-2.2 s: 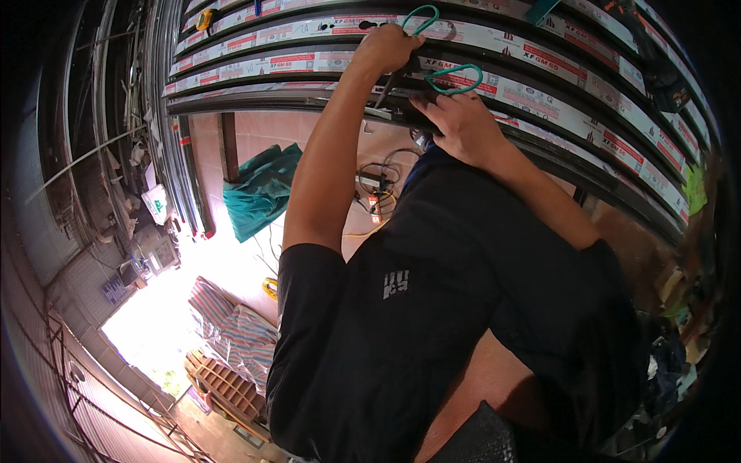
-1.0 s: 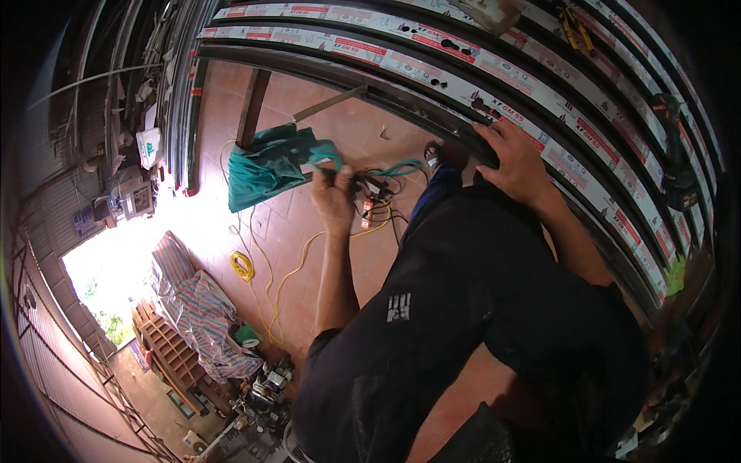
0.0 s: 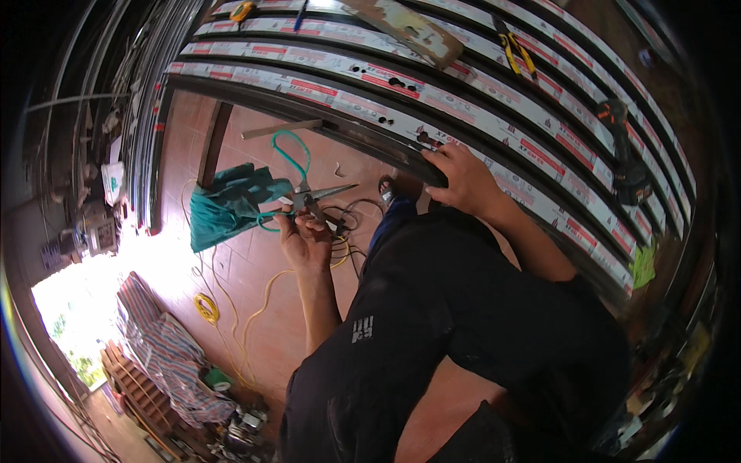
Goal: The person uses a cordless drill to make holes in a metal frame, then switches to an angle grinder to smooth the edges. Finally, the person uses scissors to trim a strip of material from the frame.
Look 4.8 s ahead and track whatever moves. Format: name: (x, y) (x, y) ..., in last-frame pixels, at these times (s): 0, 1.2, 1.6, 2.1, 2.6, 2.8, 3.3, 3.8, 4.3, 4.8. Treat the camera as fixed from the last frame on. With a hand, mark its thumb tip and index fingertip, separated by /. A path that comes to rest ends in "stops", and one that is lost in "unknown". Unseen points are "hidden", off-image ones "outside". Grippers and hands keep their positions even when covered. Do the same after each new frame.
green-handled scissors: (301, 197) (339, 213) (302, 186) (225, 187) (313, 216) (314, 218) (413, 146) (546, 112) (544, 162) (544, 162)
yellow-handled pliers: (513, 49) (513, 49) (513, 49) (513, 49) (513, 49) (513, 49) (513, 49) (513, 49) (534, 52) (380, 216)
drilled metal frame profile with white film: (376, 145) (360, 164) (360, 164) (360, 164) (360, 164) (360, 164) (360, 164) (360, 164) (360, 164) (385, 160)
left hand: (272, 216)/(284, 207) (323, 221)/(349, 181) (316, 194)/(311, 186) (243, 179)/(233, 184) (289, 213)/(313, 207) (291, 216)/(315, 208) (409, 191)/(394, 152) (401, 205)/(389, 183) (337, 194)/(317, 167) (309, 140)/(304, 100)
right hand: (433, 189)/(428, 151) (407, 201)/(394, 180) (444, 172)/(441, 161) (466, 141)/(465, 136) (434, 151)/(436, 143) (440, 155)/(443, 147) (423, 185)/(415, 144) (523, 109)/(554, 82) (536, 53)/(532, 58) (383, 235)/(394, 205)

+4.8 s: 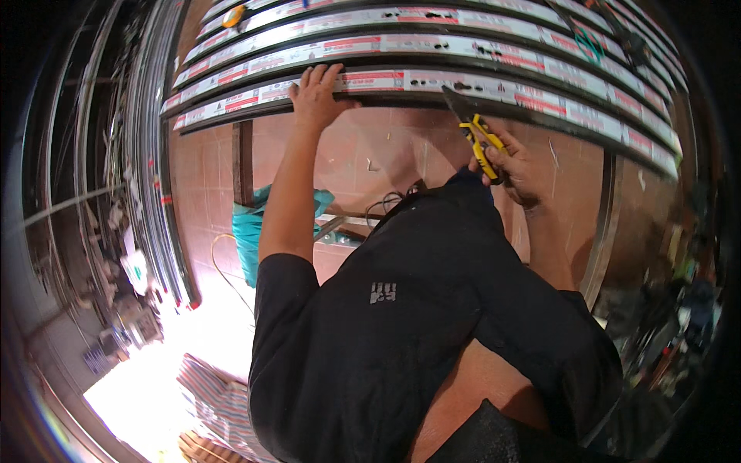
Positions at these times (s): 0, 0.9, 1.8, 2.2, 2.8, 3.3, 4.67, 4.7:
yellow-handled pliers: (477, 133) (423, 135) (401, 132) (403, 135) (404, 131) (396, 129) (474, 133) (470, 134)
drilled metal frame profile with white film: (452, 87) (461, 96) (455, 92) (457, 94) (449, 93) (446, 91) (475, 99) (472, 98)
left hand: (357, 106)/(338, 66) (366, 109)/(359, 70) stops
right hand: (491, 146)/(482, 122) (422, 133)/(421, 132) (401, 135)/(400, 139) (403, 133)/(403, 138) (403, 130)/(400, 134) (397, 131)/(394, 137) (472, 130)/(466, 135) (469, 130)/(463, 136)

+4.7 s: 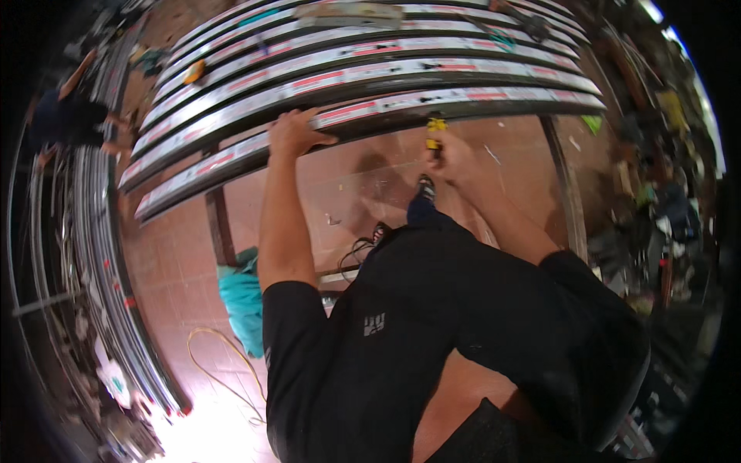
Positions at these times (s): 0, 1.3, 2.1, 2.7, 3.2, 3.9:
green-handled scissors: (496, 37) (496, 37) (496, 37) (461, 21) (486, 32) (548, 193)
yellow-handled pliers: (435, 134) (491, 36) (468, 21) (459, 21) (477, 30) (538, 161)
drilled metal frame profile with white film: (431, 102) (413, 99) stops
left hand: (333, 140)/(323, 107) (319, 146)/(288, 103) (308, 162)/(272, 124) (310, 160)/(278, 121) (309, 156)/(282, 120) (330, 32)/(337, 3)
right hand: (433, 132)/(429, 139) (498, 51)/(498, 49) (478, 50)/(490, 38) (468, 35)/(474, 29) (481, 33)/(481, 33) (542, 181)/(537, 180)

